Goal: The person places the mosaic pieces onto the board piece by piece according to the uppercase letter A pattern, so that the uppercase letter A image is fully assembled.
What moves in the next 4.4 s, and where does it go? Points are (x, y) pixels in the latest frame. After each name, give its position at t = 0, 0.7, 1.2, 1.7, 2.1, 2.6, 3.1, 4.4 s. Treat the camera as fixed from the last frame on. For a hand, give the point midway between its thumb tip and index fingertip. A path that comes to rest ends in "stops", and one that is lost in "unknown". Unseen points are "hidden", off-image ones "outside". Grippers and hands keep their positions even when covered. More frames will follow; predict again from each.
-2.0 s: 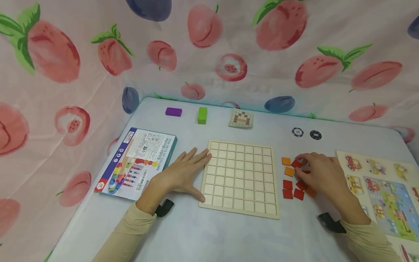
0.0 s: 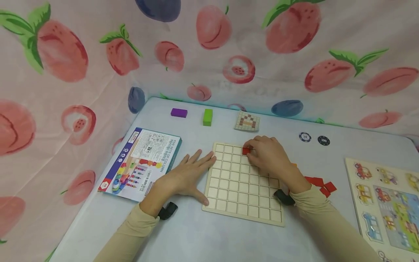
red square mosaic tile: hidden hidden hidden (309, 180) (309, 180) (304, 178) (277, 168) (254, 161)
right hand: (247, 152) (254, 153) (288, 165) (308, 182) (307, 182) (301, 179) (275, 169) (258, 167)

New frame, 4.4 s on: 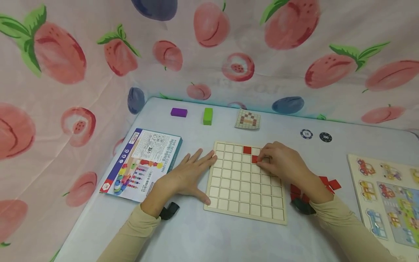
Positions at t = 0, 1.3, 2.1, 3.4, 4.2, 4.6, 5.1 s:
red square mosaic tile: hidden (324, 181) (324, 179) (268, 169) stops
right hand: (259, 165) (319, 184) (322, 182) (269, 171) (266, 172) (276, 174) (324, 185)

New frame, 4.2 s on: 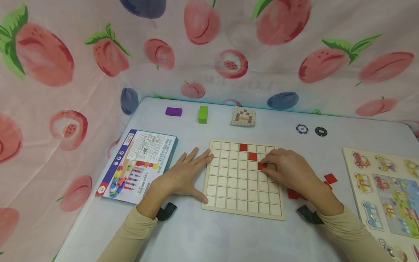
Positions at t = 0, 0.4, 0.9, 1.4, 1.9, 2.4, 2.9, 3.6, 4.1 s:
red square mosaic tile: (331, 178) (331, 178) (330, 177) (333, 178) (319, 174) (278, 174) (263, 176) stops
right hand: (262, 168) (272, 170) (320, 179) (330, 179) (315, 177) (278, 176) (263, 177) (268, 180) (309, 187)

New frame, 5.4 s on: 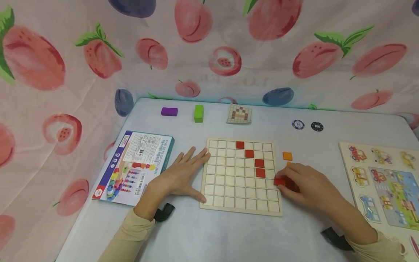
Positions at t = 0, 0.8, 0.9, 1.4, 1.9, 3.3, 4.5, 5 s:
red square mosaic tile: (280, 182) (260, 183) stops
red square mosaic tile: hidden hidden hidden (289, 180) (294, 175) (230, 153) stops
right hand: (279, 183) (261, 186) (263, 186) (292, 182) (295, 180) (231, 155) (302, 180) (301, 180)

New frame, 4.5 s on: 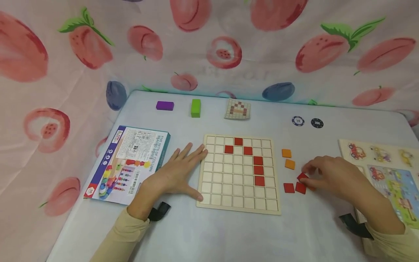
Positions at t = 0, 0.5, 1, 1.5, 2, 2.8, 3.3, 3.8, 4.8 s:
red square mosaic tile: (302, 177) (303, 175) (276, 164) (227, 161) (218, 157) stops
red square mosaic tile: (289, 188) (289, 188) (289, 188) hidden hidden hidden (288, 186) (284, 181) (219, 167)
right hand: (301, 178) (301, 178) (274, 167) (228, 162) (219, 156) (252, 167) (285, 187) (283, 184) (220, 169)

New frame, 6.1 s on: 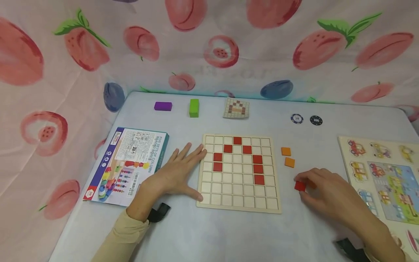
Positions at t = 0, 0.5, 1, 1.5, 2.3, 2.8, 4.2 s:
red square mosaic tile: (300, 186) (269, 179) (220, 178) stops
orange square mosaic tile: (286, 151) (286, 151) (286, 151) (286, 151) (285, 152) (285, 154) (227, 168)
right hand: (297, 188) (269, 181) (221, 180) (219, 181) (283, 155) (285, 155) (227, 170)

